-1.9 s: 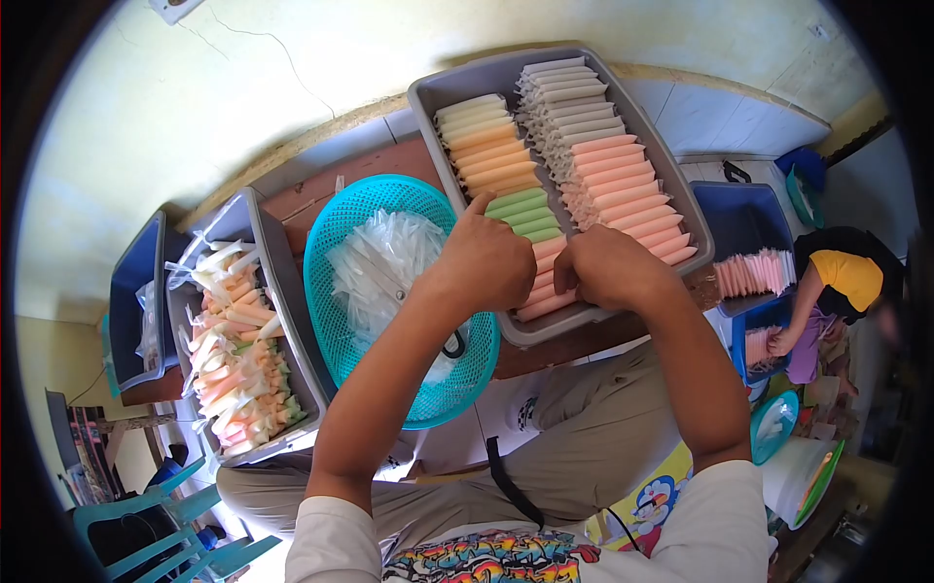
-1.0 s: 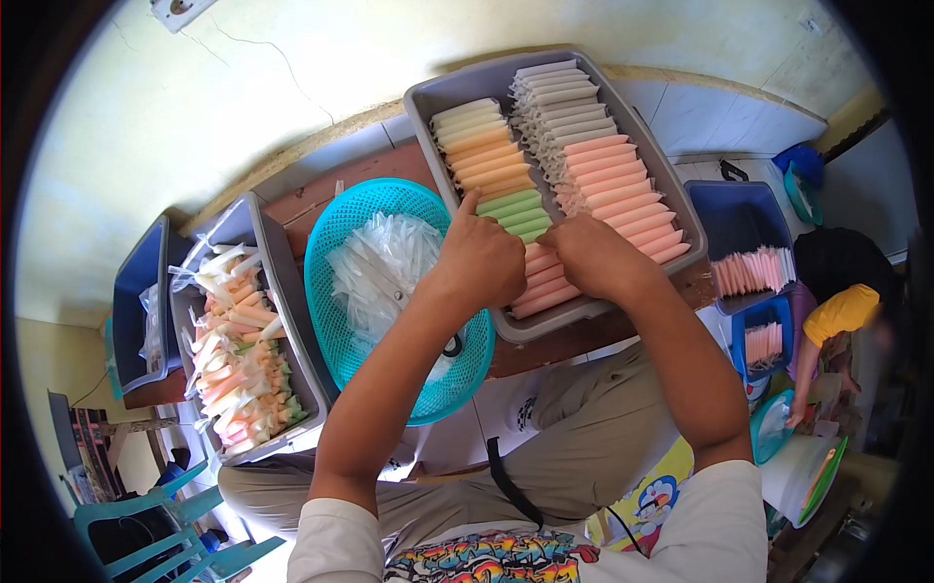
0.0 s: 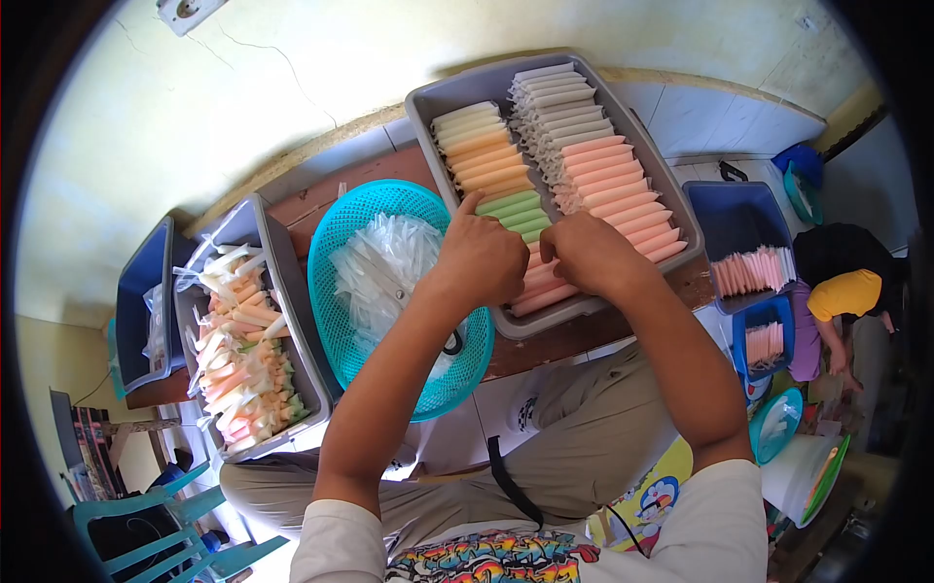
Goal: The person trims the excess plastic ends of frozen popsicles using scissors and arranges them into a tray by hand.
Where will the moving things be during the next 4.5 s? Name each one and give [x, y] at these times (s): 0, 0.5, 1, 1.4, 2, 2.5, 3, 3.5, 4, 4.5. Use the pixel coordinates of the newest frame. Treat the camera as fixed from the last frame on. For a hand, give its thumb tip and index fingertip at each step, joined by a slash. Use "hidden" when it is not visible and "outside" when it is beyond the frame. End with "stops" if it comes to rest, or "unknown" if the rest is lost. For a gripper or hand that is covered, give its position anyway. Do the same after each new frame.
left hand: [500, 269]/[505, 274] [499, 267]/[509, 268] [496, 265]/[506, 264] [487, 232]/[507, 212] [390, 273]/[384, 251] [305, 305]/[294, 289] [256, 321]/[246, 310] [202, 335]/[196, 325] [200, 355]/[194, 345] [204, 364]/[199, 353]
right hand: [562, 264]/[553, 255] [562, 263]/[548, 251] [559, 251]/[547, 238] [539, 211]/[530, 187] [420, 262]/[414, 224] [334, 298]/[318, 259] [295, 325]/[276, 293] [220, 345]/[204, 320] [211, 344]/[202, 327] [213, 349]/[207, 340]

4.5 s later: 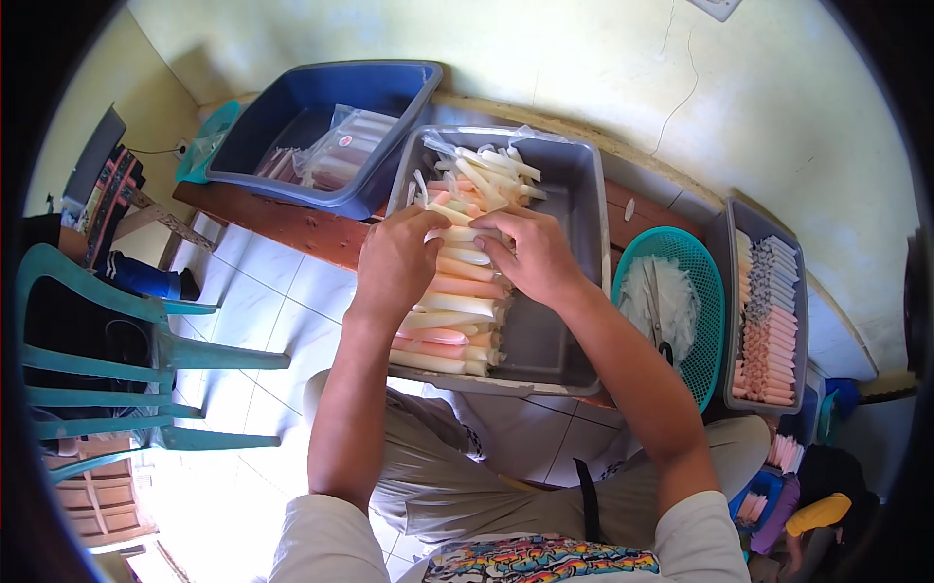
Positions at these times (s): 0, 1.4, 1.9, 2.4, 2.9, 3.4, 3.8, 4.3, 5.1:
left hand: [436, 240]/[441, 225] [430, 192]/[441, 183] [437, 195]/[438, 192] [441, 198]/[441, 192] [438, 200]/[435, 196] [440, 203]/[451, 193] [445, 202]/[455, 203] [448, 202]/[448, 201] [459, 196]/[457, 176]
right hand: [479, 239]/[476, 223] [472, 197]/[470, 184] [457, 203]/[460, 190] [457, 210]/[465, 200] [466, 209]/[474, 200] [476, 200]/[474, 186] [491, 194]/[491, 175] [472, 211]/[477, 198] [476, 183]/[477, 165]

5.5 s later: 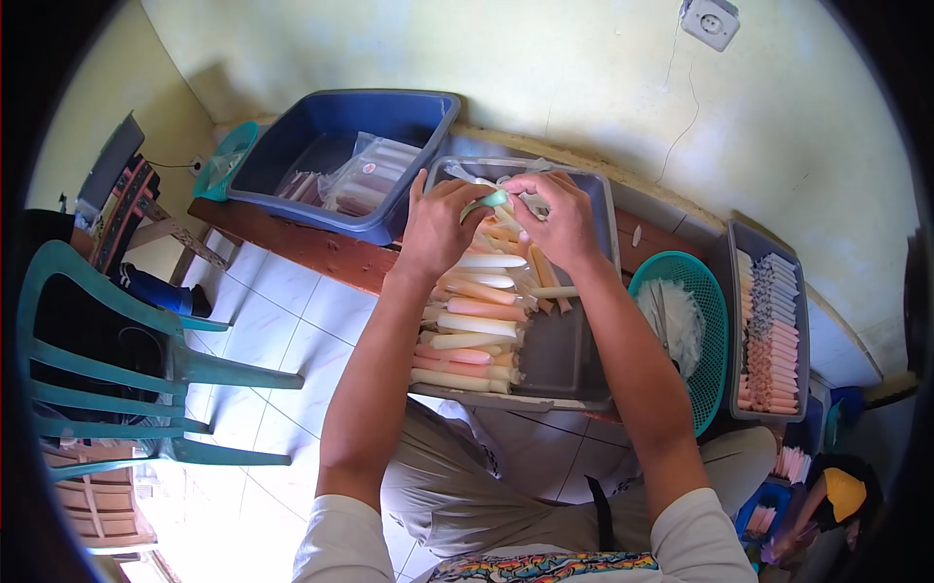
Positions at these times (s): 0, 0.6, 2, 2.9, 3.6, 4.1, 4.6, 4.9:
black-handled scissors: [664, 328] [664, 328] [664, 328] [660, 350] [686, 353] stops
green popsicle: [483, 203] [550, 221] [678, 298] [673, 303] [658, 281] [670, 297] stops
left hand: [488, 212]/[488, 192] [550, 229]/[554, 206] [661, 306]/[677, 288] [657, 310]/[668, 293] [642, 288]/[653, 270] [653, 304]/[667, 287] stops
right hand: [513, 198]/[513, 185] [585, 215]/[579, 203] [705, 341]/[715, 318] [657, 377]/[672, 339] [673, 403]/[682, 345] [668, 394]/[683, 327] stops

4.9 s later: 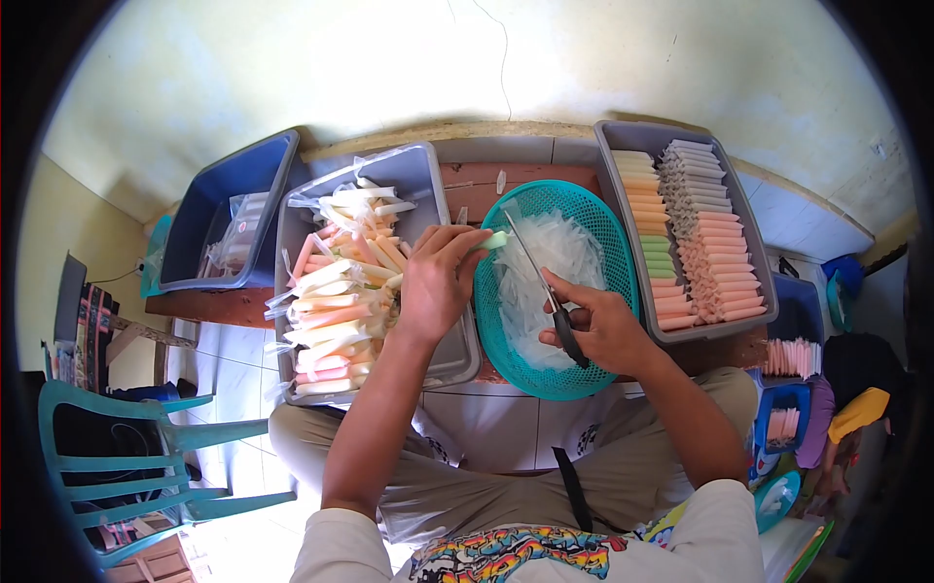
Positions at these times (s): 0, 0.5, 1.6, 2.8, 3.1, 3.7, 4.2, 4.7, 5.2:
green popsicle: [485, 242] [500, 243] [649, 225] [667, 261] [666, 265] [663, 270] [665, 277] [662, 279] [666, 286]
left hand: [480, 254]/[486, 232] [493, 256]/[499, 233] [631, 234]/[633, 175] [641, 261]/[636, 268] [642, 264]/[631, 267] [645, 266]/[634, 270] [644, 265]/[632, 270] [640, 266]/[629, 270] [658, 237]/[666, 226]
right hand: [538, 340]/[543, 271] [542, 333]/[547, 270] [630, 278]/[636, 224] [673, 264]/[668, 266] unknown

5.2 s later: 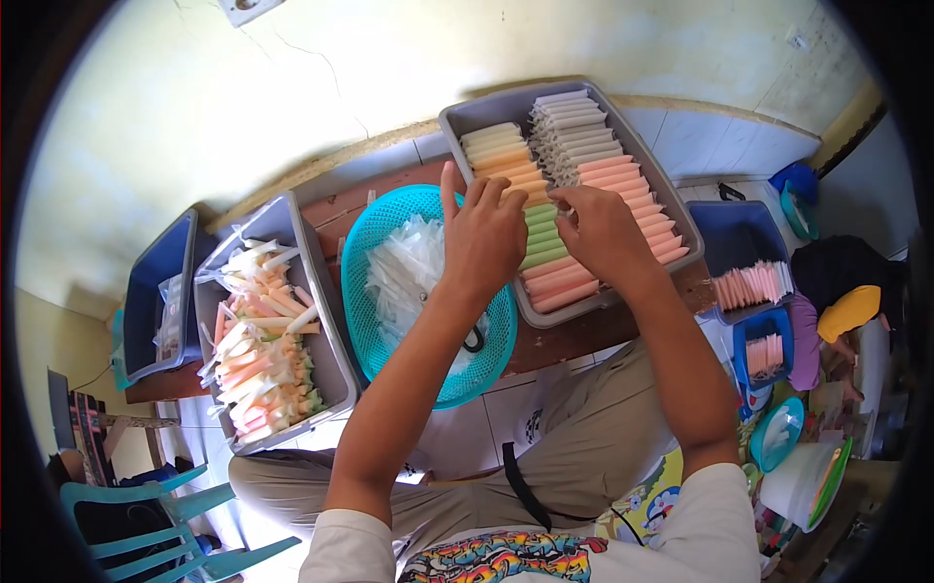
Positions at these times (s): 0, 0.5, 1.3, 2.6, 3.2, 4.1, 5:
left hand: [516, 212]/[522, 197] [414, 245]/[415, 230] [232, 335]/[227, 326] [208, 328]/[209, 319] [221, 324]/[225, 314] [221, 323]/[227, 315] [231, 308]/[223, 291]
right hand: [560, 218]/[555, 197] [471, 256]/[456, 222] [264, 342]/[242, 315] [214, 299]/[208, 286] [238, 301]/[231, 288] [234, 303]/[230, 280] [232, 292]/[222, 275]

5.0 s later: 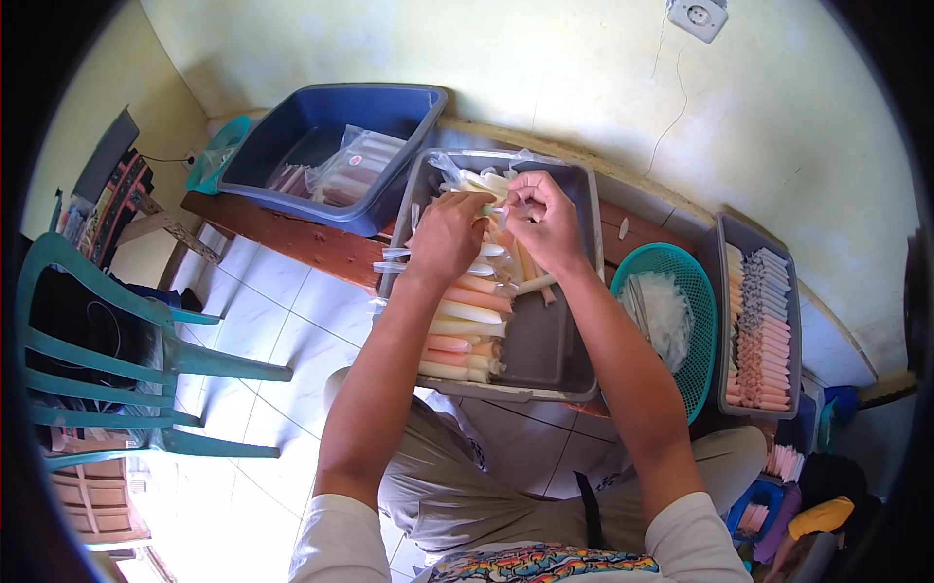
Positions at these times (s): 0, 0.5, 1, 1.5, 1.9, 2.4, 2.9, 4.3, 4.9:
black-handled scissors: [644, 318] [644, 318] [644, 318] [644, 318] [644, 318] [644, 318] [644, 318] [631, 343] [652, 342]
green popsicle: [482, 213] [485, 215] [508, 221] [564, 249] [613, 280] [648, 312] [635, 300] stops
left hand: [481, 221]/[488, 200] [499, 221]/[491, 202] [511, 234]/[510, 210] [572, 261]/[573, 236] [618, 297]/[630, 269] [643, 326]/[663, 301] [632, 314]/[647, 289] stops
right hand: [505, 210]/[510, 187] [528, 202]/[533, 186] [551, 221]/[543, 206] [598, 260]/[598, 241] [641, 288]/[646, 275] [679, 325]/[682, 315] [710, 318]/[712, 309] [636, 379]/[653, 332] [657, 388]/[669, 331]

